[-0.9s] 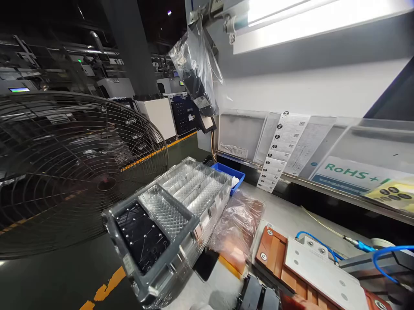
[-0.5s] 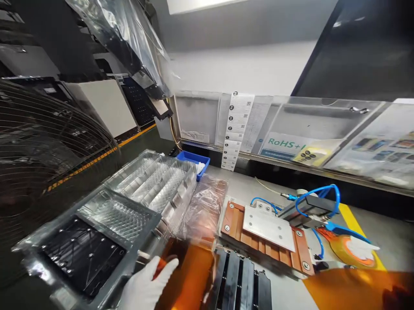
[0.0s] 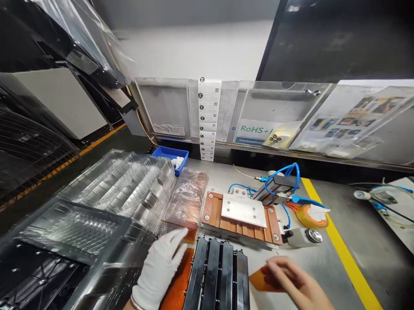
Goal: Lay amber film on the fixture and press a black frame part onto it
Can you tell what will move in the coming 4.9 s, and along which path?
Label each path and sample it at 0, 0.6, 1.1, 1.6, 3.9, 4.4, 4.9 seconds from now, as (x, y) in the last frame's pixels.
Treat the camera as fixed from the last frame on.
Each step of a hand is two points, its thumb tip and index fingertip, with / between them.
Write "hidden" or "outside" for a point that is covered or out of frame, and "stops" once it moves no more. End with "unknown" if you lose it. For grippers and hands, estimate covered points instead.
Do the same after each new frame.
amber film sheet: (265, 280) (240, 259) (247, 217) (245, 212) (244, 209) (244, 209) hidden
stack of amber film sheets: (179, 280) (184, 260) stops
black plastic frame part: hidden hidden hidden hidden (241, 245) (247, 222) (246, 209)
metal tweezers: hidden hidden hidden hidden outside (322, 279) (303, 257)
left hand: (183, 248)/(187, 234) (220, 241)/(216, 250) (226, 208)/(221, 213) (226, 201)/(221, 204) (241, 245)/(240, 237) (245, 235)/(242, 231) (247, 229)/(247, 224)
right hand: (272, 265)/(267, 269) (268, 252)/(264, 268) unknown

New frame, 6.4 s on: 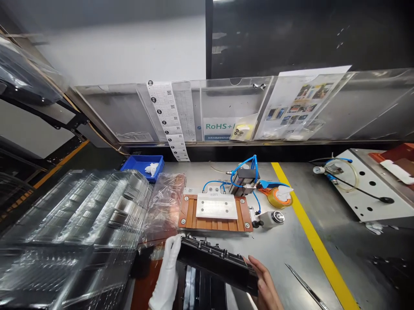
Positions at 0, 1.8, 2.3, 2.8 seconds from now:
black plastic frame part: (217, 263) (207, 272) (214, 277) (208, 276)
right hand: (262, 275)/(247, 258) (234, 286)/(227, 266) (239, 287)/(234, 263) (230, 282)/(228, 261)

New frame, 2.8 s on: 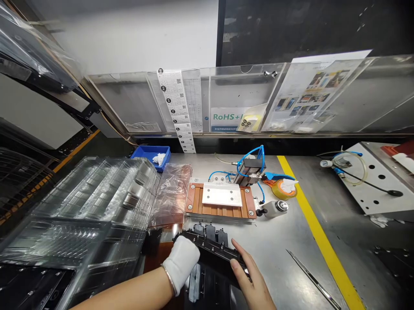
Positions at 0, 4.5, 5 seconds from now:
stack of amber film sheets: (156, 257) (147, 287) hidden
black plastic frame part: (213, 252) (64, 242) (64, 242)
left hand: (190, 267)/(190, 263) outside/(158, 302) unknown
right hand: (234, 257)/(232, 241) (150, 305)/(140, 295) unknown

